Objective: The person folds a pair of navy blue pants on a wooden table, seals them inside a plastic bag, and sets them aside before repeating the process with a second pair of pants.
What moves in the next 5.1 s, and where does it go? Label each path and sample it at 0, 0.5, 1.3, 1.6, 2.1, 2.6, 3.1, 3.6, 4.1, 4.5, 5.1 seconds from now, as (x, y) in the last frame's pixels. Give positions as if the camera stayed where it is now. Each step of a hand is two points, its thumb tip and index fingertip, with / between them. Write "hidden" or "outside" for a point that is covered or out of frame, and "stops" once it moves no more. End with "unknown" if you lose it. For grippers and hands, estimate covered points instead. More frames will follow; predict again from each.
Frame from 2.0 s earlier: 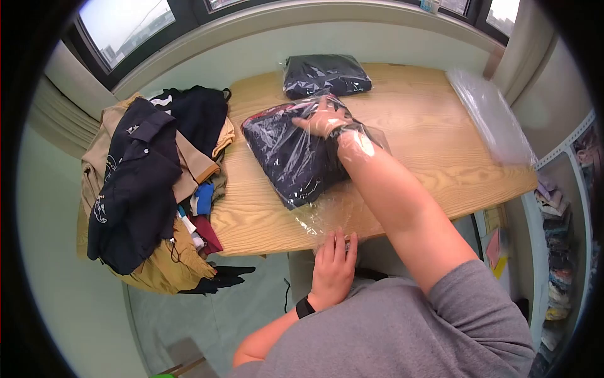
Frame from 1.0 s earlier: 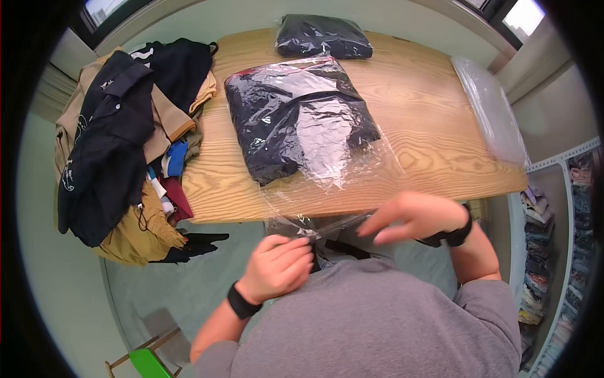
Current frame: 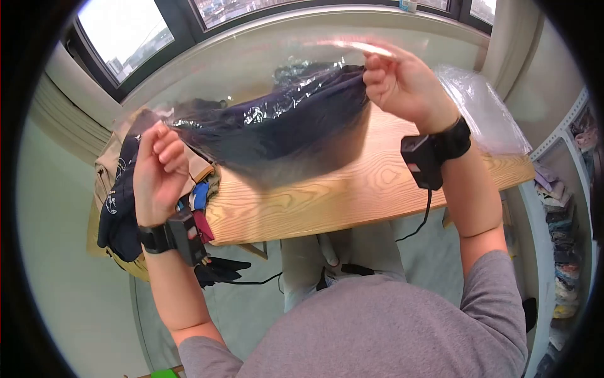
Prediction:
red-trimmed navy pants in clear plastic bag: (278, 130) (315, 142) (316, 161) (317, 162) (320, 163) (325, 168) stops
left hand: (159, 126)/(161, 136) (195, 161)/(197, 168) (294, 214)/(305, 190) (291, 212)/(303, 188) (268, 240)/(283, 222) (269, 223)/(278, 226) (270, 206)/(275, 217) (288, 204)/(280, 179) (319, 206)/(321, 170) (319, 205)/(322, 173) (313, 197)/(319, 163)
right hand: (372, 44)/(368, 53) (406, 111)/(400, 109) (357, 196)/(340, 175) (361, 198)/(343, 174) (389, 210)/(374, 198) (394, 194)/(389, 197) (395, 186)/(396, 185) (330, 203)/(327, 184) (349, 194)/(337, 171) (350, 193)/(338, 173) (355, 187)/(336, 169)

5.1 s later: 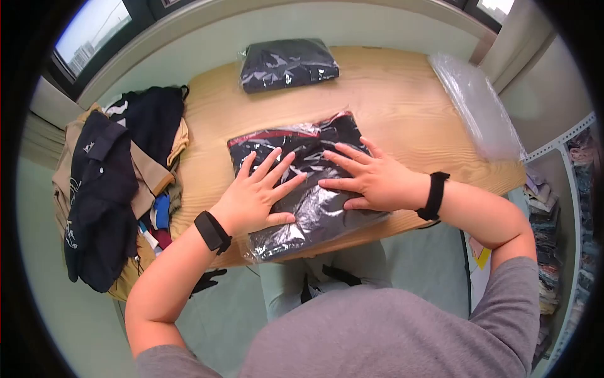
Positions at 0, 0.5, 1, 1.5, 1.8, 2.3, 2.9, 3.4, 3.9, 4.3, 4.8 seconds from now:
red-trimmed navy pants in clear plastic bag: (306, 183) (304, 177) (305, 177) (311, 187) (311, 183) (310, 178) (311, 170) (309, 172) (309, 171) (307, 169) (351, 150)
left hand: (295, 219)/(302, 175) (294, 216)/(298, 171) (294, 215)/(299, 169) (283, 206)/(297, 158) (273, 256)/(279, 229) (265, 248)/(270, 225) (207, 169)/(210, 172) (220, 137)/(218, 135) (260, 245)/(247, 207) (257, 238)/(238, 208) (254, 239)/(235, 210)
right hand: (347, 206)/(324, 183) (345, 204)/(322, 181) (347, 204)/(323, 179) (365, 242)/(348, 217) (367, 244)/(349, 216) (387, 233)/(368, 197) (393, 156)/(385, 142) (355, 121)/(359, 124) (326, 224)/(305, 184) (311, 208)/(284, 184) (355, 188)/(334, 162)

